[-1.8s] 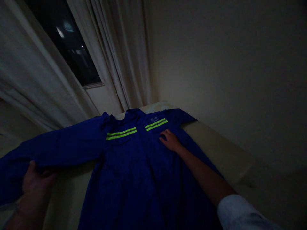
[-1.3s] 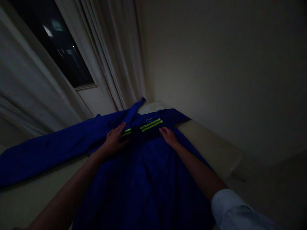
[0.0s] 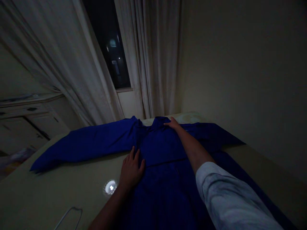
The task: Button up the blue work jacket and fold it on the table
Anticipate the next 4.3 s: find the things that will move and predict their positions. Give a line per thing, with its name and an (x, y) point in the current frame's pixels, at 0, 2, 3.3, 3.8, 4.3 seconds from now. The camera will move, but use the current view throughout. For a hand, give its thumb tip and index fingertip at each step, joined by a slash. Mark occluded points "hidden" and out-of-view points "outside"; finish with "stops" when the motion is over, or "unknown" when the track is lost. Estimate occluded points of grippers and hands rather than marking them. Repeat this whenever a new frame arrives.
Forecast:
blue work jacket with striped chest pockets: (166, 176) (180, 184) (174, 180) (171, 179) (171, 174)
left hand: (143, 159)/(139, 150) (142, 159)/(137, 149) (147, 131)/(145, 128) (142, 140)/(136, 139) (146, 137)/(143, 136)

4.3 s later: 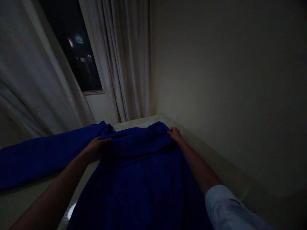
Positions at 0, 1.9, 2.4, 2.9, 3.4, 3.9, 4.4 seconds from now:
blue work jacket with striped chest pockets: (139, 172) (138, 174) (133, 155) (162, 177) (177, 165) (173, 133) (172, 133)
left hand: (114, 140)/(111, 140) (83, 151)/(83, 142) (95, 180)/(91, 177) outside/(134, 220) (111, 197)/(114, 194) (110, 195)/(114, 193) (98, 158)/(103, 148)
right hand: (167, 131)/(167, 131) (193, 118)/(194, 115) (169, 157)/(164, 154) (168, 174)/(169, 158) (200, 197)/(187, 175) (167, 144)/(165, 139) (140, 181)/(138, 167)

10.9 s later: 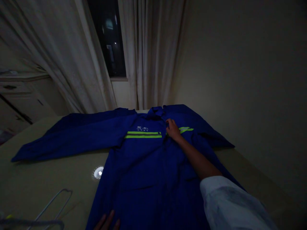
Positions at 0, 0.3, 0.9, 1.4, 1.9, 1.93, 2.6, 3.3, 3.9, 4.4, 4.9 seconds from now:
blue work jacket with long neon chest stripes: (161, 169) (164, 175) (169, 172) (166, 173) (165, 173) (165, 174) (168, 175) stops
right hand: (167, 129)/(163, 124) (161, 159)/(163, 153) (173, 161)/(170, 161) (168, 165)/(167, 164) (168, 163)/(167, 164) (168, 163)/(167, 163) (171, 169)/(174, 166) (177, 197)/(176, 198) (177, 193)/(177, 192) (177, 197)/(175, 193) (177, 193)/(175, 194)

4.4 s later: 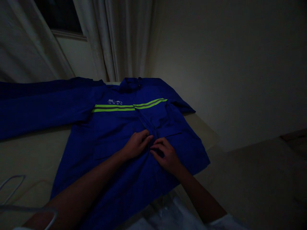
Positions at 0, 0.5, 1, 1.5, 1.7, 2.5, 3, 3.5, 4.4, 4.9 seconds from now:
left hand: (152, 136)/(145, 142) (152, 138)/(146, 143) (151, 135)/(147, 141) (154, 136)/(149, 142) (153, 136)/(149, 142) (153, 134)/(153, 136) (148, 129)/(150, 122) (147, 131)/(150, 123) (136, 112)/(136, 114) (137, 110)/(137, 107)
right hand: (152, 151)/(150, 149) (152, 149)/(150, 150) (152, 149)/(150, 150) (152, 148)/(157, 146) (151, 149)/(157, 145) (154, 144)/(159, 141) (162, 142)/(161, 140) (170, 137)/(168, 136) (141, 117)/(138, 115) (140, 118)/(140, 116)

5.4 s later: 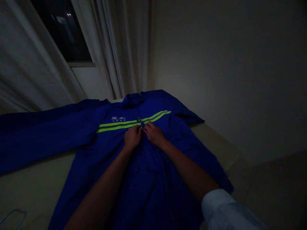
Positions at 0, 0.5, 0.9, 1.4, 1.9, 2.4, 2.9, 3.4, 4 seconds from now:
left hand: (141, 127)/(141, 130) (141, 128)/(143, 127) (140, 128)/(143, 126) (140, 130)/(144, 126) (140, 130)/(143, 126) stops

